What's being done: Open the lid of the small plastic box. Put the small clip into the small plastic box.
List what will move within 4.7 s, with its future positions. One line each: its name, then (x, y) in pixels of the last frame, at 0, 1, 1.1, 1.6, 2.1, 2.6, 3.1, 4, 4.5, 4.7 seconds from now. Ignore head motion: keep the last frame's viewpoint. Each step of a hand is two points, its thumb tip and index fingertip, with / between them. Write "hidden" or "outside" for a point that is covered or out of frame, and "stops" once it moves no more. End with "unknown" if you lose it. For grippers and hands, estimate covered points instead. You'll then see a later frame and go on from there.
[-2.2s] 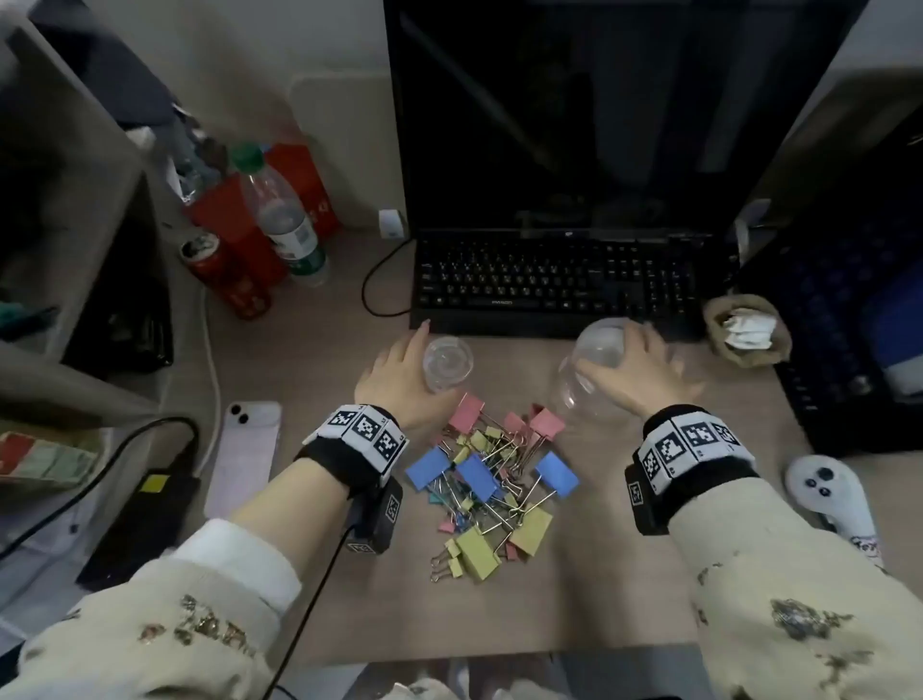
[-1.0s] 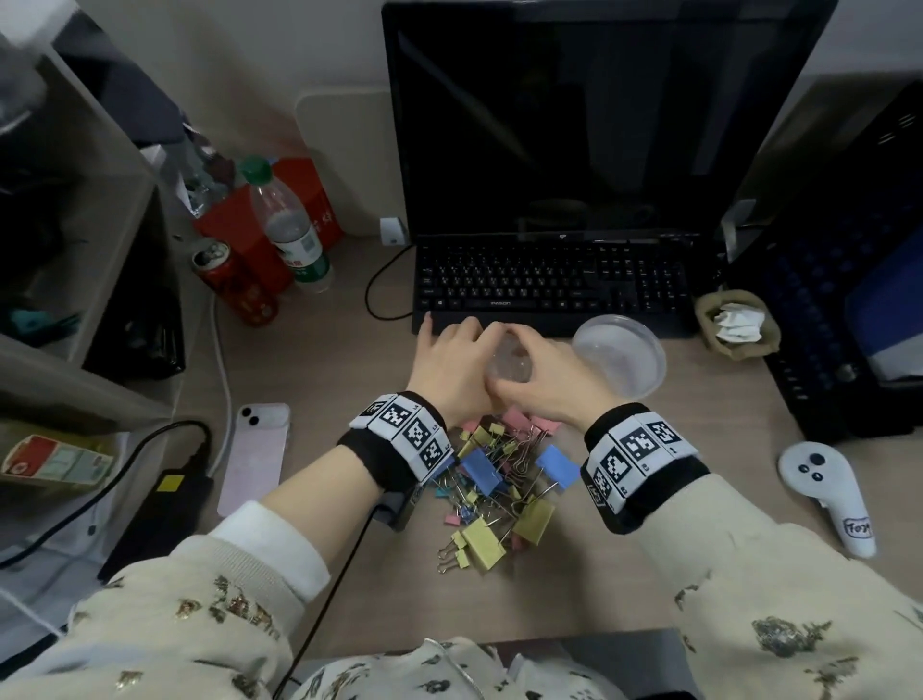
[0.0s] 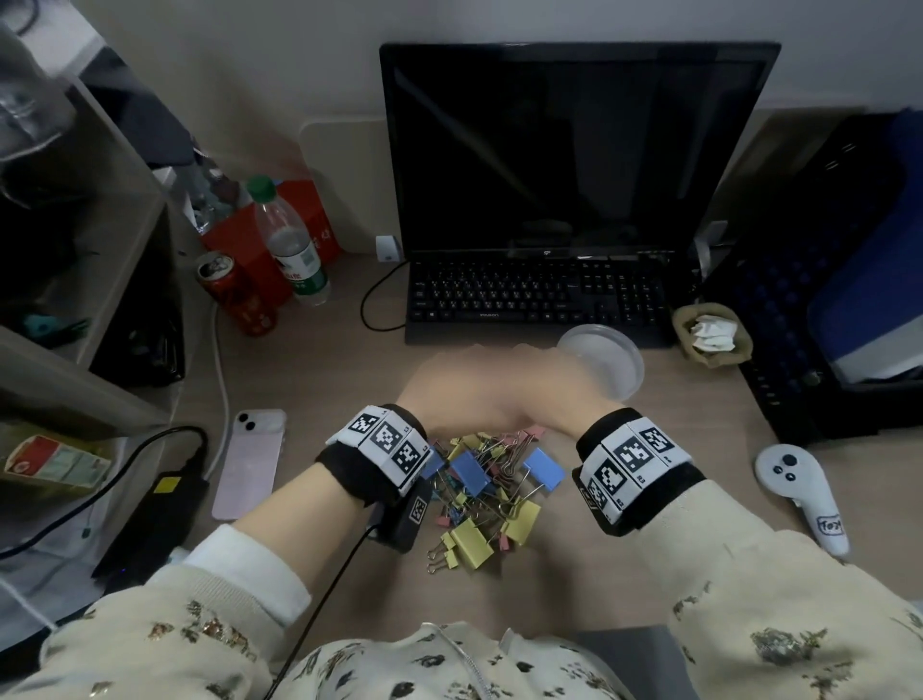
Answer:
small clear plastic box: (496, 358) (493, 357) (482, 350) (479, 352) (479, 373) (478, 385) (443, 392) (425, 420) (410, 428) (398, 427)
small round clear lid: hidden hidden hidden (479, 349) (480, 372) (482, 385) (556, 440) (574, 446) (590, 448) (590, 448)
large pink binder clip: (461, 417) (461, 417) (461, 417) (461, 417) (461, 417) (461, 417) (461, 417) (461, 417) (461, 416) (480, 410)
left hand: (526, 414)/(505, 398) (521, 391)/(489, 326) (516, 372)/(480, 310) (511, 383)/(484, 286) (505, 405)/(490, 362) (502, 429)/(494, 377) (477, 419)/(448, 364) (453, 449)/(428, 392) (440, 453)/(409, 396) (429, 451)/(398, 396)
right hand: (490, 362)/(481, 368) (518, 326)/(500, 361) (516, 326)/(496, 359) (472, 339)/(478, 347) (462, 329)/(475, 365) (458, 379)/(483, 386) (535, 487)/(538, 428) (575, 443)/(582, 429) (480, 441)/(469, 418) (489, 438)/(492, 409)

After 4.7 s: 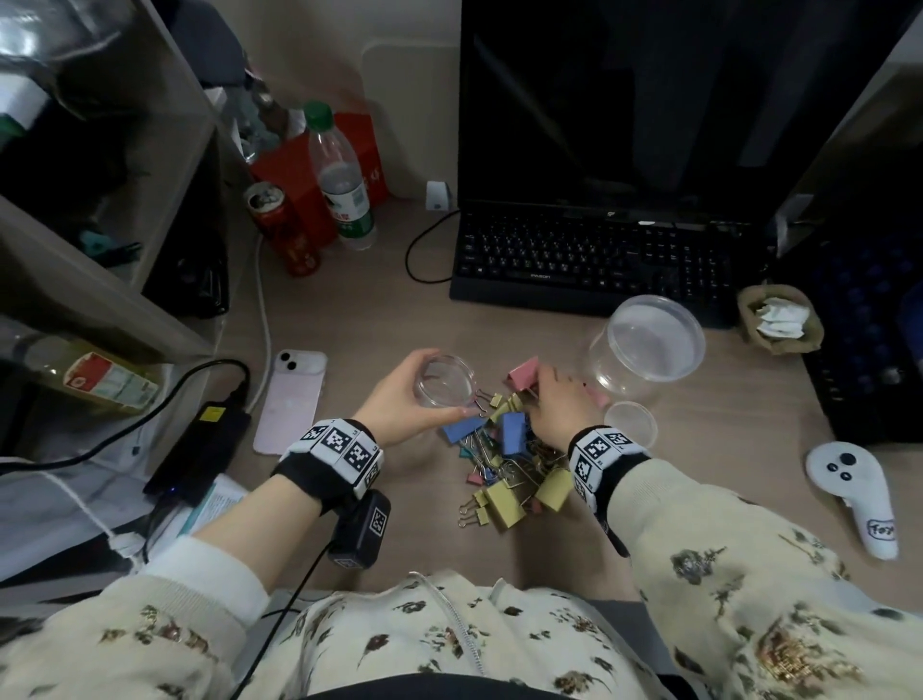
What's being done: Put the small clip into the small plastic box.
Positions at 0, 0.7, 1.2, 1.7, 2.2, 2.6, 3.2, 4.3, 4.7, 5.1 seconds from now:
small clear plastic box: (444, 382) (462, 387) (486, 388) (434, 362) (417, 370) (434, 377) (404, 363) (416, 382) (417, 384) (426, 389)
large pink binder clip: (524, 374) (550, 382) hidden hidden hidden hidden (546, 381) stops
small yellow binder clip: hidden hidden hidden hidden (499, 387) (455, 366) (408, 364) (418, 388) (418, 389) (427, 393)
small pink binder clip: hidden hidden hidden hidden hidden hidden hidden hidden (494, 419) (492, 362)
left hand: (475, 409)/(444, 350) (487, 416)/(459, 355) (511, 424)/(491, 359) (465, 384)/(429, 334) (446, 395)/(417, 346) (460, 410)/(440, 352) (432, 385)/(408, 346) (444, 409)/(418, 358) (443, 411)/(419, 361) (452, 418)/(425, 363)
right hand: (530, 403)/(535, 374) (562, 393)/(571, 385) (497, 374)/(495, 350) (494, 400)/(497, 372) (496, 393)/(503, 378) (455, 378)/(455, 358) (476, 417)/(467, 391) (488, 417)/(488, 404) (493, 428)/(487, 406) (489, 367)/(489, 360)

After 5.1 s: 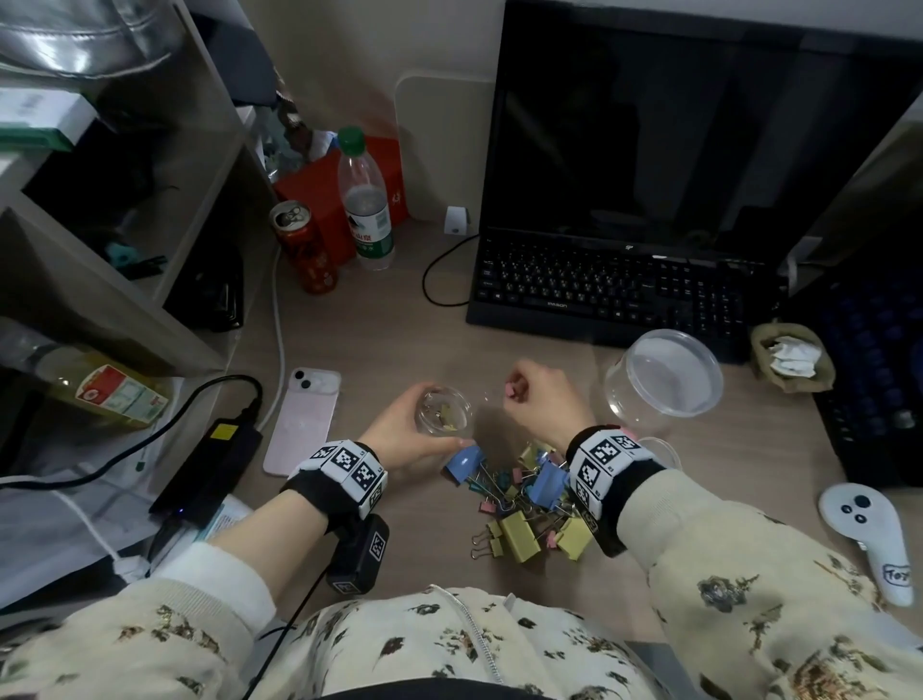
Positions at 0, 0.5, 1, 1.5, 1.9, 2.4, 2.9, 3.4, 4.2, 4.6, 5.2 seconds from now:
small clear plastic box: (443, 414) (435, 414) (426, 417) (422, 419) (426, 421) (428, 425) (449, 435) (442, 432) (440, 439) (457, 443) (445, 446)
large blue binder clip: (463, 463) (463, 463) (462, 455) (475, 405) stops
small pink binder clip: (511, 390) (423, 414) (413, 419) (408, 422) (413, 423) (415, 427) hidden hidden hidden hidden hidden
small teal binder clip: hidden hidden hidden (479, 485) (478, 479) (477, 472) (474, 411) (446, 435) (444, 444) (458, 446) (446, 451)
left hand: (470, 445)/(442, 388) (464, 444)/(435, 390) (456, 445)/(424, 393) (451, 445)/(416, 393) (455, 448)/(421, 396) (455, 453)/(427, 401) (475, 467)/(449, 405) (470, 461)/(445, 408) (469, 467)/(442, 411) (483, 481)/(463, 418) (469, 482)/(450, 419)
right hand: (507, 394)/(507, 387) (487, 413)/(497, 405) (486, 483)/(500, 465) (520, 411)/(533, 396) (491, 502)/(469, 454) (493, 461)/(480, 458) (488, 406)/(482, 398) (499, 421)/(488, 409) (506, 484)/(494, 477) (469, 427)/(473, 415) (520, 471)/(512, 457)

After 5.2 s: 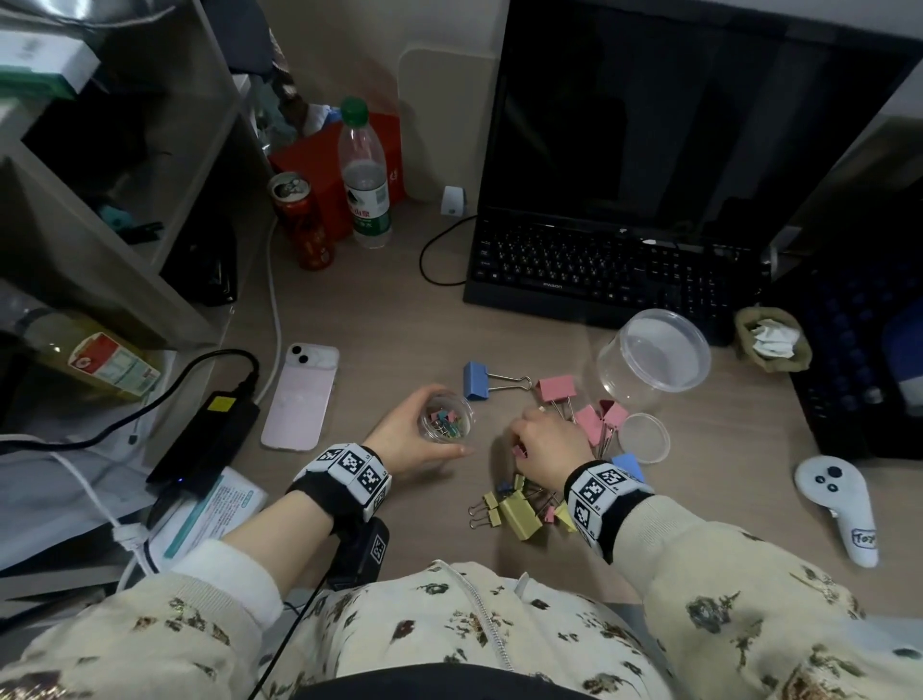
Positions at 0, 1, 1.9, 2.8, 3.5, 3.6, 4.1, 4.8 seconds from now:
small clear plastic box: (446, 419) (444, 420) (445, 421) (473, 419) (457, 406) (458, 406) (461, 409) (478, 408)
small yellow binder clip: (495, 518) (495, 518) hidden (482, 406) (454, 403) (455, 403) (458, 407) hidden
left hand: (470, 453)/(450, 393) (471, 453)/(451, 398) (476, 451)/(446, 394) (494, 449)/(477, 393) (484, 438)/(457, 384) (484, 437)/(458, 381) (487, 438)/(462, 383) (504, 443)/(484, 384)
right hand: (518, 444)/(510, 432) (469, 409)/(480, 404) (507, 488)/(492, 461) (486, 391)/(489, 379) (526, 446)/(526, 409) (530, 446)/(524, 420) (535, 418)/(524, 419) (500, 391)/(487, 382)

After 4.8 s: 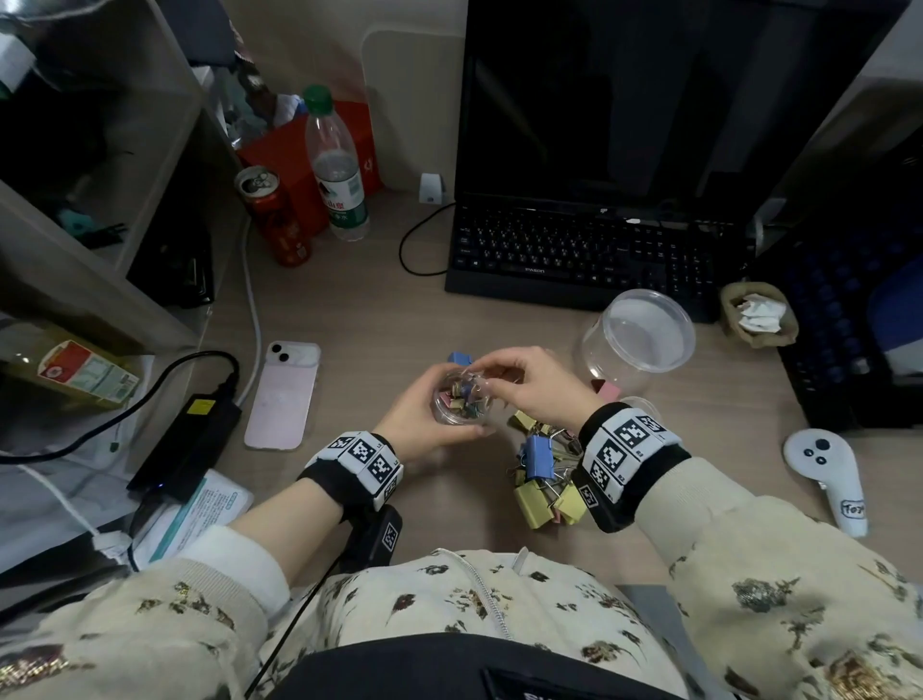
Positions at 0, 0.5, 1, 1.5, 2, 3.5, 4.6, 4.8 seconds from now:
small clear plastic box: (460, 398) (459, 401) (457, 411) (460, 402) (501, 402) (446, 403) (472, 404) (486, 407)
large blue binder clip: (538, 458) (538, 458) (538, 458) (538, 458) (538, 458) (502, 407) hidden hidden
left hand: (486, 432)/(466, 374) (485, 431)/(460, 373) (487, 442)/(459, 380) (488, 435)/(463, 372) (527, 440)/(508, 375) (476, 435)/(450, 376) (498, 437)/(475, 376) (511, 440)/(489, 379)
right hand: (480, 380)/(467, 372) (558, 421)/(539, 408) (546, 438)/(546, 420) (546, 387)/(546, 390) (534, 384)/(528, 371) (507, 420)/(507, 413) (564, 432)/(558, 431) (582, 456)/(565, 444)

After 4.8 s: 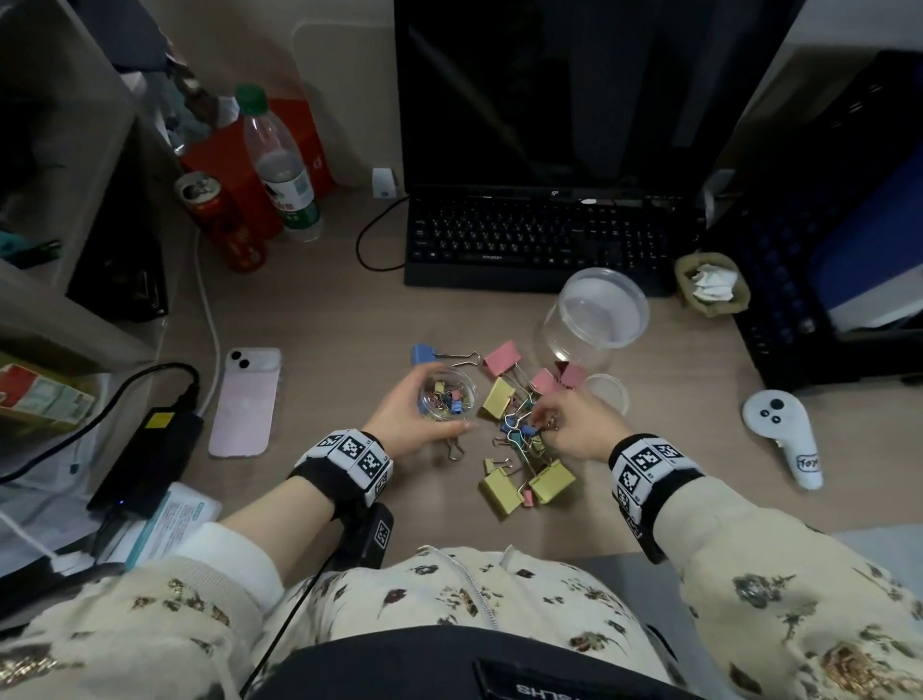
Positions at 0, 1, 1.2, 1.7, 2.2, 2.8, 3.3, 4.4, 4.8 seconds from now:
right hand: (547, 436)/(529, 425) (552, 407)/(546, 401) (566, 407)/(560, 407) (553, 445)/(532, 437) (553, 463)/(515, 423) (546, 455)/(523, 433) (543, 457)/(516, 427) (549, 449)/(534, 434) (551, 435)/(541, 434)

